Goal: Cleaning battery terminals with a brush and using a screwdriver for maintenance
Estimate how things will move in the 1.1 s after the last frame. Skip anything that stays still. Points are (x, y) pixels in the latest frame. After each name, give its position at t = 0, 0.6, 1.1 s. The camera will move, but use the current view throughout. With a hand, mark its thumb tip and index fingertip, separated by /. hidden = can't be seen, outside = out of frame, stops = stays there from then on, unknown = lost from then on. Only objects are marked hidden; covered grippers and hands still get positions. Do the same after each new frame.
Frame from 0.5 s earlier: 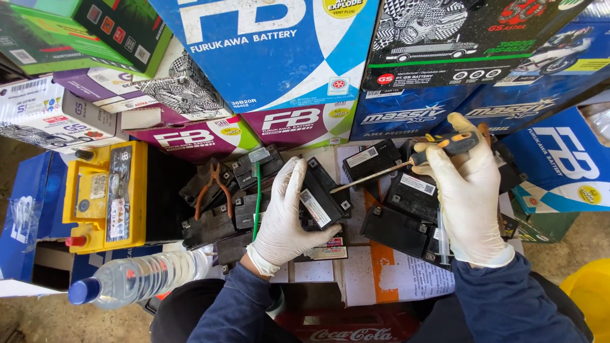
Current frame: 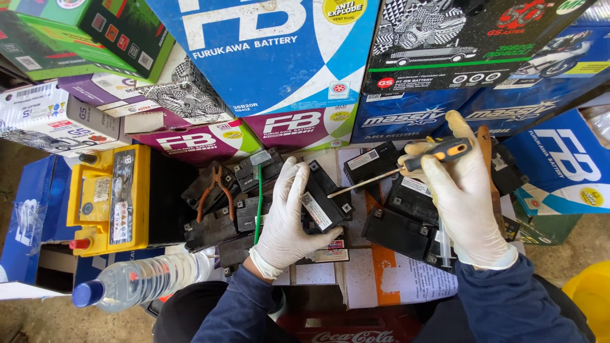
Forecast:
screwdriver with black and orange handle: (406, 167) (391, 156) (378, 157)
right hand: (430, 160)/(450, 117) (410, 146)/(434, 100) (398, 140)/(399, 122)

